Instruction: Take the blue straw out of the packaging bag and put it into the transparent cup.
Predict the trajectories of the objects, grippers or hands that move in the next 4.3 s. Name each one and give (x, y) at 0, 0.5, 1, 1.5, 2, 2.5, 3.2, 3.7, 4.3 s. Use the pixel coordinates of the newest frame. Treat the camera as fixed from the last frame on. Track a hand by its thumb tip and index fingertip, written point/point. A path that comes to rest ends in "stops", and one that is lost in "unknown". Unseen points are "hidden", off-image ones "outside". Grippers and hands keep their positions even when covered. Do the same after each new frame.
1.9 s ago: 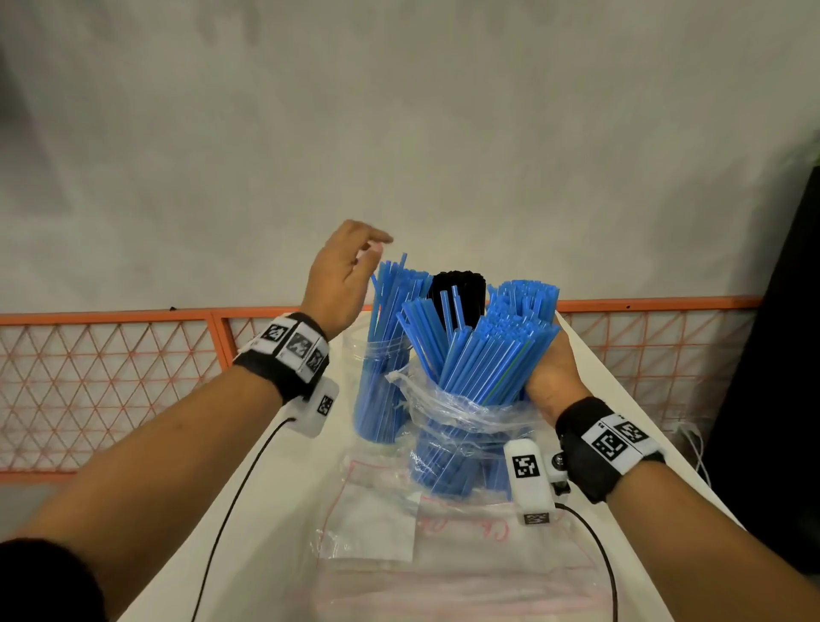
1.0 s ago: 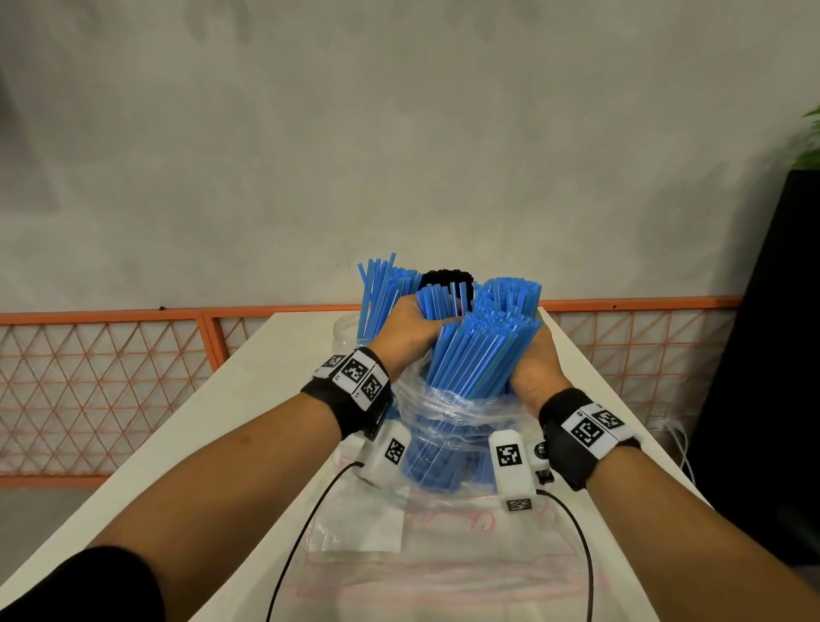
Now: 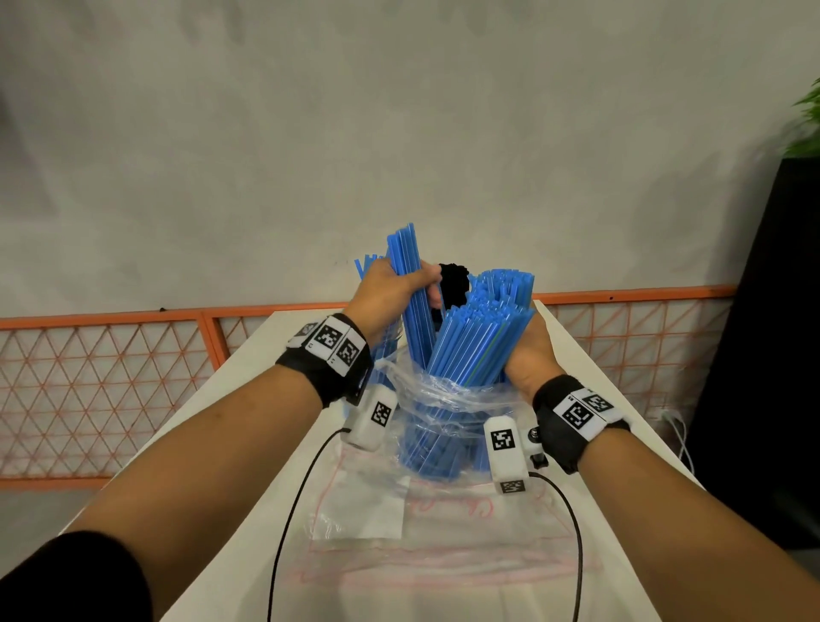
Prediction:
bunch of blue straws: (416, 314) (368, 236) (339, 316) (353, 382) (351, 376) (318, 206) (361, 333) hidden hidden
left hand: (436, 266)/(437, 288) (370, 148)/(373, 174) (356, 246)/(357, 255) (379, 332)/(368, 352) (382, 357)/(361, 378) (345, 183)/(347, 214) (379, 269)/(368, 264) (376, 225)/(383, 232) (462, 315)/(462, 292)
right hand: (489, 303)/(484, 302) (490, 300)/(483, 299) (489, 297)/(487, 300) (490, 301)/(487, 303) (493, 299)/(490, 298) (491, 302)/(482, 304) (494, 306)/(491, 309) (500, 301)/(499, 319) (487, 304)/(490, 316)

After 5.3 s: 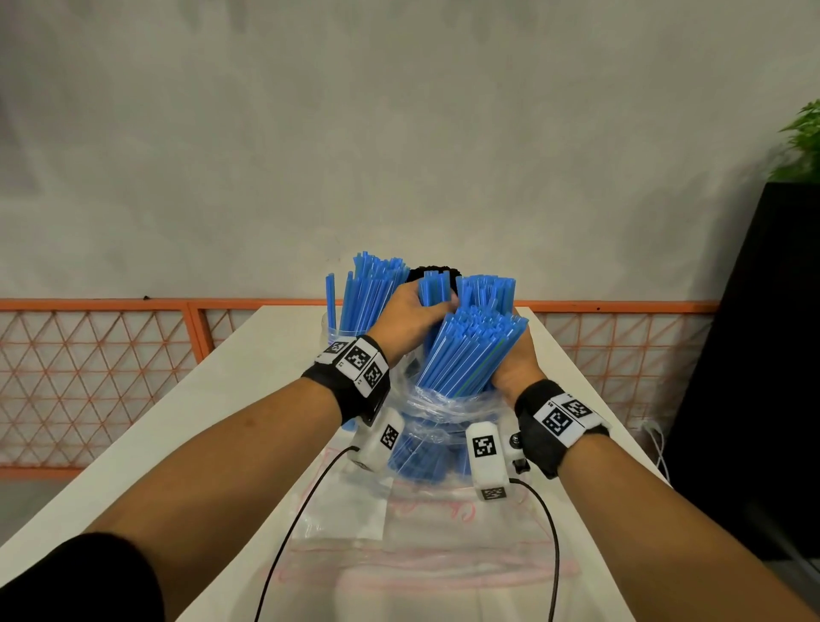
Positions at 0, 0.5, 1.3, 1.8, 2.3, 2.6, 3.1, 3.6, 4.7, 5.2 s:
bunch of blue straws: (433, 328) (425, 340) (368, 229) (334, 323) (348, 376) (346, 372) (283, 261) (336, 288) hidden hidden
left hand: (457, 302)/(454, 300) (450, 316)/(444, 311) (376, 159)/(377, 169) (348, 262)/(352, 262) (383, 325)/(373, 340) (379, 332)/(360, 350) (312, 222)/(301, 254) (363, 254)/(353, 267) (398, 254)/(406, 237) (485, 397)/(466, 281)
right hand: (474, 313)/(468, 317) (481, 311)/(480, 316) (471, 326)/(478, 308) (475, 314)/(482, 317) (472, 316)/(476, 312) (487, 308)/(489, 319) (483, 312)/(484, 319) (482, 314)/(478, 320) unknown

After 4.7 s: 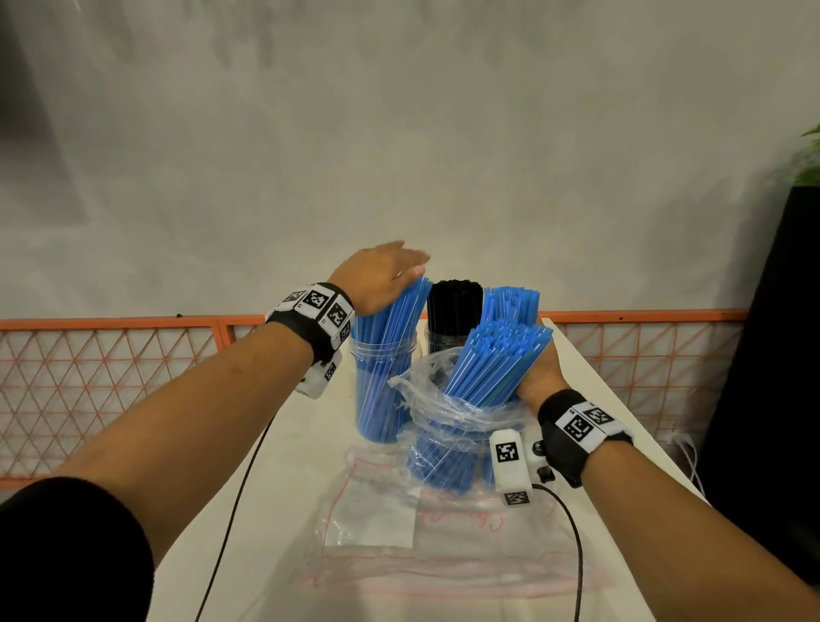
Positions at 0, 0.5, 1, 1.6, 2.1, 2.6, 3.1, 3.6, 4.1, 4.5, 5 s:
bunch of blue straws: hidden hidden hidden hidden hidden (450, 363) (448, 358) (448, 356) (430, 341) (435, 357) (411, 278)
left hand: (421, 270)/(428, 254) (512, 406)/(489, 295) (519, 363)/(478, 295) (493, 337)/(464, 296) (493, 309)/(477, 293) (472, 333)/(460, 307) (472, 319)/(461, 300) (462, 335)/(457, 329) (443, 272)/(448, 280) (464, 333)/(455, 337) (420, 198)/(417, 217)

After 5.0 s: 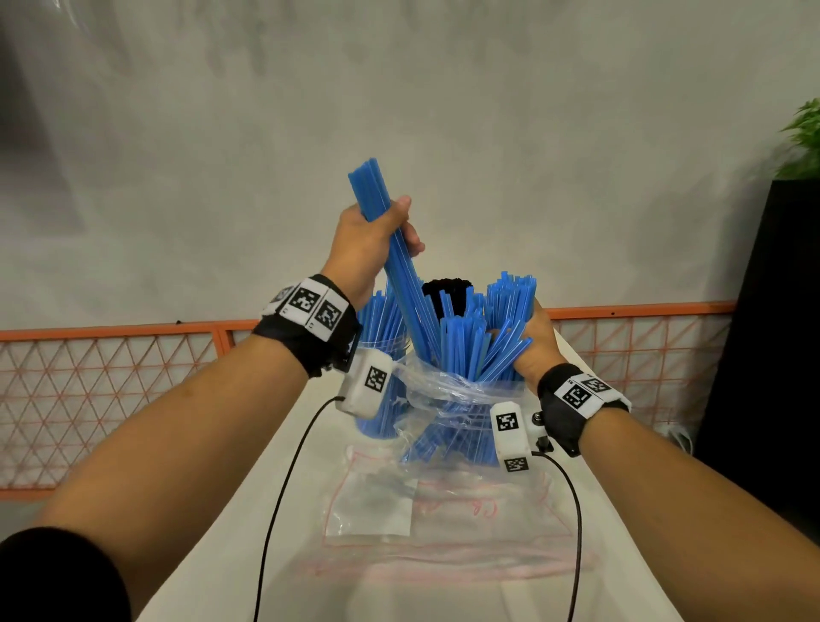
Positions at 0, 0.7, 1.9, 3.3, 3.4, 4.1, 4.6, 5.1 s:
bunch of blue straws: (401, 276) (362, 346) (365, 384) hidden hidden hidden hidden hidden
left hand: (407, 200)/(405, 217) (379, 287)/(378, 307) (388, 356)/(377, 378) (415, 278)/(413, 279) (408, 261)/(408, 258) (474, 350)/(446, 294) (473, 307)/(448, 308) (460, 312)/(449, 321)
right hand: (506, 296)/(510, 306) (505, 293)/(502, 297) (520, 290)/(509, 304) (504, 293)/(502, 304) (510, 291)/(501, 303) (512, 284)/(491, 296) (516, 285)/(484, 294) (516, 287)/(506, 303)

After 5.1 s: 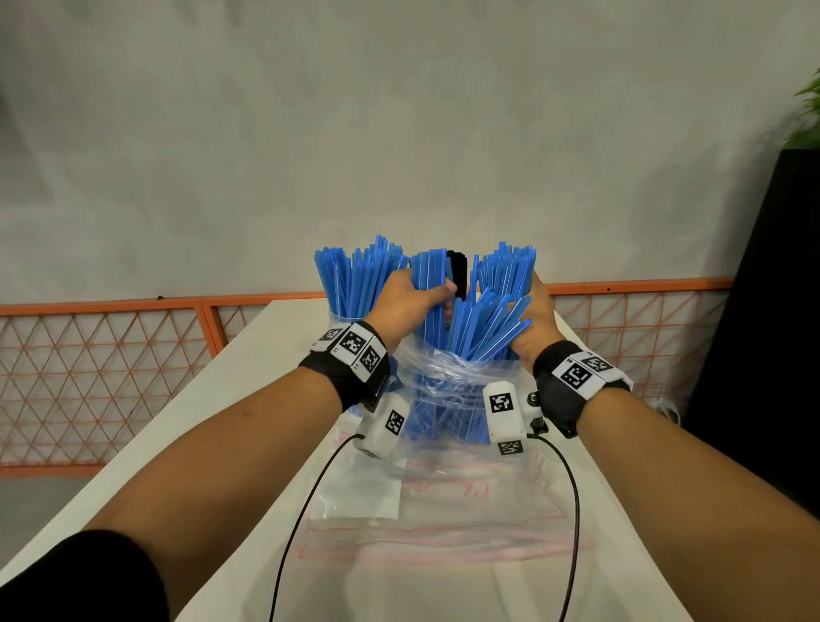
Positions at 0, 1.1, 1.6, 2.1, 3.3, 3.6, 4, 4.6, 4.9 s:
bunch of blue straws: (433, 328) (373, 238) (371, 243) (364, 236) (347, 352) (348, 363) (344, 365) (347, 349) (279, 196)
left hand: (452, 286)/(440, 295) (362, 162)/(363, 161) (359, 161)/(356, 163) (348, 153)/(342, 156) (366, 289)/(363, 292) (369, 317)/(371, 325) (365, 322)/(361, 334) (375, 324)/(368, 347) (311, 167)/(306, 198)

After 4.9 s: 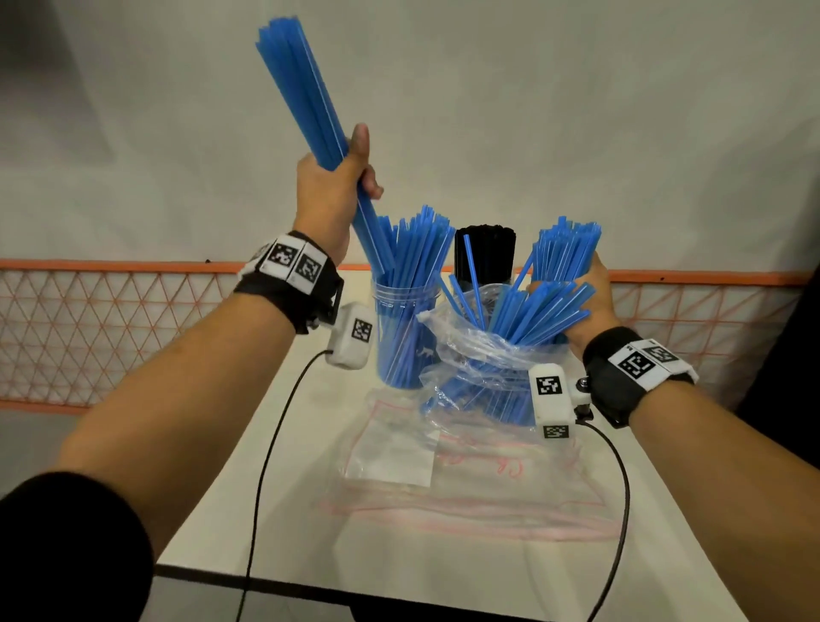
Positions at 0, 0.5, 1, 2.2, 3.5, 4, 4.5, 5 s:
bunch of blue straws: (332, 156) (386, 242) hidden hidden hidden hidden hidden hidden
bunch of blue straws: hidden hidden hidden hidden (510, 325) (480, 299) (474, 273) (471, 234)
left hand: (366, 127)/(359, 160) (410, 187)/(400, 201) (407, 143)/(400, 116) (500, 289)/(485, 257) (534, 327)/(529, 303) (507, 275)/(504, 276) (498, 231)/(496, 244) (485, 187)/(490, 197)
right hand: (577, 236)/(548, 251) (579, 235)/(552, 251) (574, 244)/(554, 259) (562, 242)/(557, 259) (559, 232)/(553, 266) (529, 276)/(549, 258) (533, 284)/(550, 256) (530, 286)/(550, 259)

